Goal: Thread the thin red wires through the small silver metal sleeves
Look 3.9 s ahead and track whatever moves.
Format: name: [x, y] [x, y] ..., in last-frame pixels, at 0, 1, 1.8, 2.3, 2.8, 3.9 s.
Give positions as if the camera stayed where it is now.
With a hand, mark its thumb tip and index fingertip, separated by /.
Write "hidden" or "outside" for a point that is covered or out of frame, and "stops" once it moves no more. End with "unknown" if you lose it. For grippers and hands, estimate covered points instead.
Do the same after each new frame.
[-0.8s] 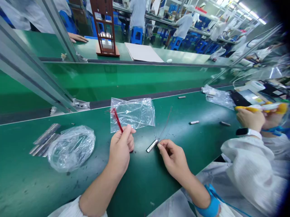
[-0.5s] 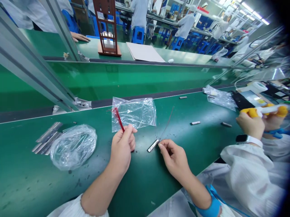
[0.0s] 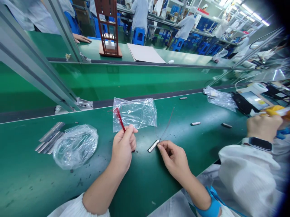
bundle of thin red wires: [123, 127] [123, 127] [125, 127] [92, 119] [132, 134] [148, 141]
left hand: [134, 123]/[135, 132] [133, 122]/[135, 132] [132, 122]/[138, 133] [96, 112]/[103, 118] [145, 132]/[150, 137] [157, 148]/[154, 152]
right hand: [159, 146]/[158, 150] [154, 143]/[159, 149] [139, 157]/[139, 160] [158, 163]/[156, 168] [153, 151]/[152, 158] unknown

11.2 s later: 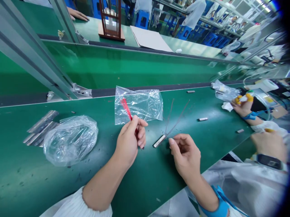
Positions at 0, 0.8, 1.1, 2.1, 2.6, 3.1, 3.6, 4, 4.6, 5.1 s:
bundle of thin red wires: [131, 119] [136, 122] [135, 122] [72, 107] [141, 124] [156, 130] [139, 121] [156, 130] [158, 133] [136, 118]
single thin red wire: hidden hidden hidden hidden hidden hidden hidden hidden [204, 140] [178, 120]
left hand: [138, 114]/[146, 126] [142, 116]/[151, 126] [140, 115]/[150, 126] [78, 96]/[95, 103] [154, 123]/[156, 134] [159, 133]/[159, 143] [149, 120]/[153, 130] [167, 140]/[165, 143] [166, 142]/[162, 148] [145, 116]/[148, 127]
right hand: [168, 140]/[171, 143] [149, 153]/[149, 156] [151, 153]/[149, 158] [170, 147]/[168, 151] [160, 141]/[159, 150] [160, 145]/[159, 147] [172, 142]/[171, 145] [172, 140]/[169, 143] [168, 142]/[166, 145] [168, 141]/[166, 145]

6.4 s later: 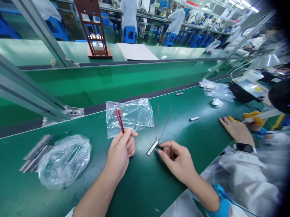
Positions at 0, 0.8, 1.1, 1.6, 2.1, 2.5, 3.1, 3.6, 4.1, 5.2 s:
bundle of thin red wires: [123, 130] [132, 138] [131, 138] [37, 127] [130, 143] [127, 144] [124, 139] [122, 134] [118, 131] [118, 131]
left hand: [132, 125]/[135, 135] [136, 129]/[144, 138] [137, 129]/[144, 137] [32, 119]/[42, 118] [143, 137]/[145, 140] [141, 138]/[143, 144] unknown
right hand: [159, 149]/[159, 149] [147, 162]/[145, 161] [149, 160]/[144, 161] [161, 156]/[159, 166] [154, 151]/[150, 159] [151, 153]/[148, 157] [147, 153]/[148, 163] [164, 148]/[162, 153] [160, 147]/[159, 152] [160, 147]/[159, 153]

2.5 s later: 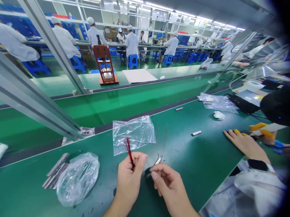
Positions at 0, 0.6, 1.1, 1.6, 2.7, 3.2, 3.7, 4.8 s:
bundle of thin red wires: [132, 160] [129, 155] [127, 151] [124, 148] [124, 148] [124, 147] [135, 151] [134, 147]
right hand: [153, 170]/[152, 175] [151, 170]/[152, 181] [168, 165]/[166, 171] [164, 164]/[163, 170] stops

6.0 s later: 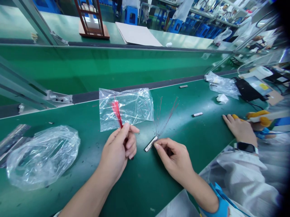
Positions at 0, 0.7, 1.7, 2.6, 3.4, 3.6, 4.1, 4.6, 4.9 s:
bundle of thin red wires: [121, 124] [123, 133] [126, 135] [120, 131] [151, 143] [152, 145] [125, 126] [118, 125] [118, 125]
single thin red wire: hidden hidden hidden [189, 139] [181, 136] [177, 136] [169, 120] stops
left hand: [132, 120]/[137, 132] [130, 123]/[138, 132] [142, 134]/[146, 142] [138, 132]/[142, 134] [156, 152]/[154, 165] [156, 154]/[154, 167] [134, 126]/[141, 137] [127, 121]/[134, 133] [127, 121]/[133, 133]
right hand: [155, 144]/[154, 149] [140, 162]/[139, 165] [150, 157]/[145, 161] [173, 148]/[169, 151] [160, 153]/[159, 155] [160, 153]/[159, 156] [159, 148]/[160, 153] [157, 146]/[156, 152] [156, 147]/[155, 152]

